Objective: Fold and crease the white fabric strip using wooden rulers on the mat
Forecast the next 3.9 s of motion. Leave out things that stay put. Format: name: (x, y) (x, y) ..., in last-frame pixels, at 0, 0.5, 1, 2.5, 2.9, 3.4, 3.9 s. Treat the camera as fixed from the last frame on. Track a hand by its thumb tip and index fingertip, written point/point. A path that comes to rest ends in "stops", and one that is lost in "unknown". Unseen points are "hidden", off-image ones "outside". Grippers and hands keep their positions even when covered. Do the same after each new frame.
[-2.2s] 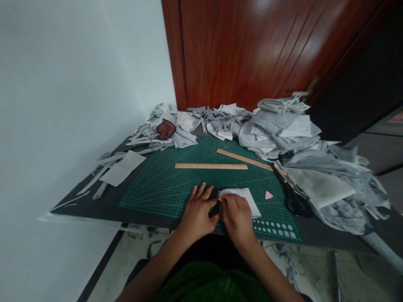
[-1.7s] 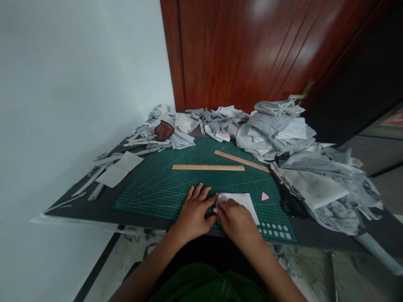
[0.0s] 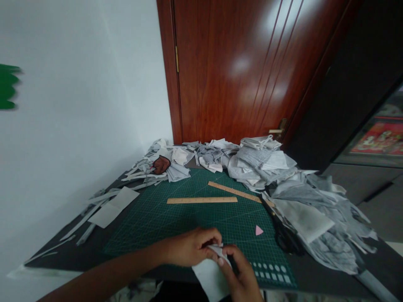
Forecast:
white fabric strip: (212, 275) (202, 228) (213, 214) (216, 204) (216, 199) (217, 200) (221, 202)
left hand: (221, 261)/(219, 251) (205, 209)/(204, 212) (220, 195)/(217, 197) (218, 193)/(214, 199) (214, 187)/(216, 191) (214, 186)/(211, 188) (217, 188)/(215, 192)
right hand: (220, 257)/(217, 259) (204, 207)/(204, 211) (220, 193)/(219, 197) (222, 192)/(223, 192) (226, 190)/(227, 191) (225, 189)/(225, 191) (231, 187)/(231, 190)

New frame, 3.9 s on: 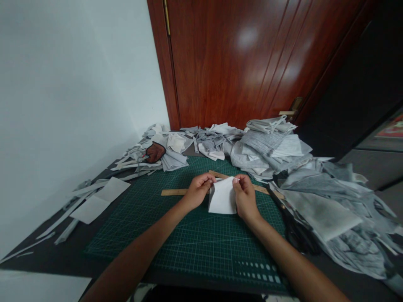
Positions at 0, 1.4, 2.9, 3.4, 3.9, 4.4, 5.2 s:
white fabric strip: (223, 196) (229, 179) (217, 191) (220, 184) (218, 186) (221, 185) (222, 195)
left hand: (217, 180)/(215, 183) (209, 171)/(209, 175) (211, 174)/(205, 178) (210, 178)/(207, 178) (209, 173)/(204, 177) (210, 175)/(206, 171) (215, 176)/(209, 182)
right hand: (234, 178)/(234, 181) (261, 168)/(266, 167) (224, 185)/(228, 182) (230, 181)/(231, 182) (230, 183)/(230, 184) (233, 178)/(236, 175) (231, 184)/(231, 185)

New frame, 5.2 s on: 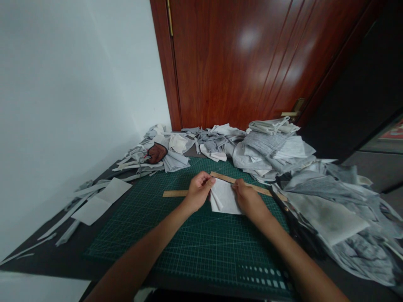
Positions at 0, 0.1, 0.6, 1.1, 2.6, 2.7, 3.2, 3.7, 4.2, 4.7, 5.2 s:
white fabric strip: (225, 197) (224, 204) (226, 214) (226, 205) (224, 202) (225, 199) (229, 201) (226, 200) (224, 199) (222, 205) (224, 204)
left hand: (218, 178)/(211, 183) (224, 184)/(216, 188) (231, 201)/(224, 193) (222, 187)/(221, 189) (223, 185)/(218, 181) (224, 186)/(219, 182) (229, 195)/(224, 190) (223, 187)/(220, 187) (222, 185)/(215, 184) (224, 186)/(219, 186) (224, 185)/(223, 190)
right hand: (234, 186)/(233, 187) (229, 190)/(229, 184) (224, 191)/(225, 195) (232, 186)/(231, 190) (236, 187)/(231, 187) (237, 186)/(232, 187) (240, 182)/(236, 186) (239, 185)/(234, 187) (238, 189)/(233, 191) (224, 192)/(223, 193) (227, 191)/(224, 190)

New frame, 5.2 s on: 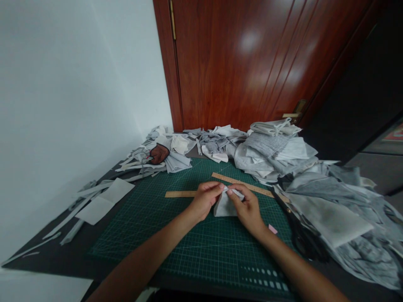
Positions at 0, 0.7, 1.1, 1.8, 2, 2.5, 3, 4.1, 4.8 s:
white fabric strip: (225, 204) (226, 204) (227, 207) (222, 196) (223, 199) (224, 200) (221, 200) (220, 208) (224, 217)
left hand: (226, 186)/(225, 190) (228, 187)/(227, 192) (235, 196)/(230, 191) (220, 181)/(214, 185) (219, 180)/(214, 184) (219, 180)/(213, 184) (221, 181)/(216, 185) (224, 184)/(220, 188) (230, 189)/(224, 194)
right hand: (228, 191)/(226, 190) (229, 191)/(227, 192) (229, 190)/(228, 191) (233, 185)/(234, 186) (234, 185)/(235, 187) (236, 189)/(231, 187) (235, 190)/(226, 189) (226, 196)/(218, 187) (229, 193)/(225, 195)

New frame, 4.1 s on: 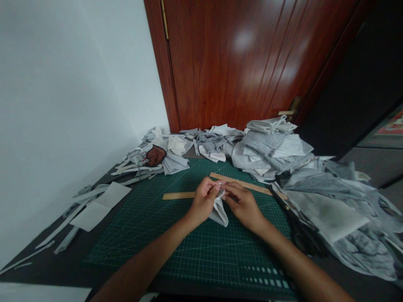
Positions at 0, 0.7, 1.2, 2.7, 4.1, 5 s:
white fabric strip: (219, 209) (223, 218) (221, 212) (227, 196) (226, 192) (214, 203)
left hand: (221, 184)/(217, 189) (228, 189)/(222, 195) (220, 185)/(218, 189) (219, 183)/(214, 187) (216, 183)/(212, 186) (210, 178)/(208, 183)
right hand: (224, 196)/(216, 188) (227, 194)/(223, 196) (227, 192)/(223, 197) (236, 182)/(242, 177) (237, 180)/(239, 175) (224, 195)/(219, 201)

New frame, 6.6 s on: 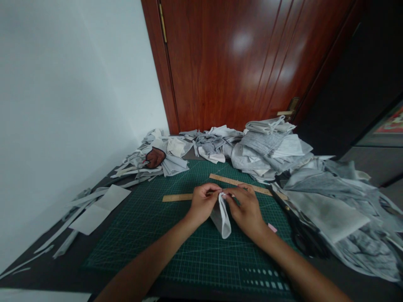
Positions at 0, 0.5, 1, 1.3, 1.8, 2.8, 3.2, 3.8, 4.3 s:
white fabric strip: (222, 216) (227, 215) (227, 217) (227, 220) (233, 208) (226, 196) (220, 188) (299, 179) (297, 181)
left hand: (222, 190)/(222, 193) (226, 191)/(226, 192) (227, 193)/(227, 195) (230, 201)/(229, 197) (232, 207)/(231, 201) (226, 203)/(217, 206) (214, 181)/(210, 184) (215, 184)/(212, 187) (212, 187)/(213, 191)
right hand: (225, 195)/(220, 195) (226, 192)/(226, 195) (226, 194)/(226, 196) (227, 198)/(222, 193) (238, 189)/(237, 188) (235, 183)/(235, 187) (233, 184)/(233, 185) (317, 165)/(319, 165) (304, 184)/(314, 181)

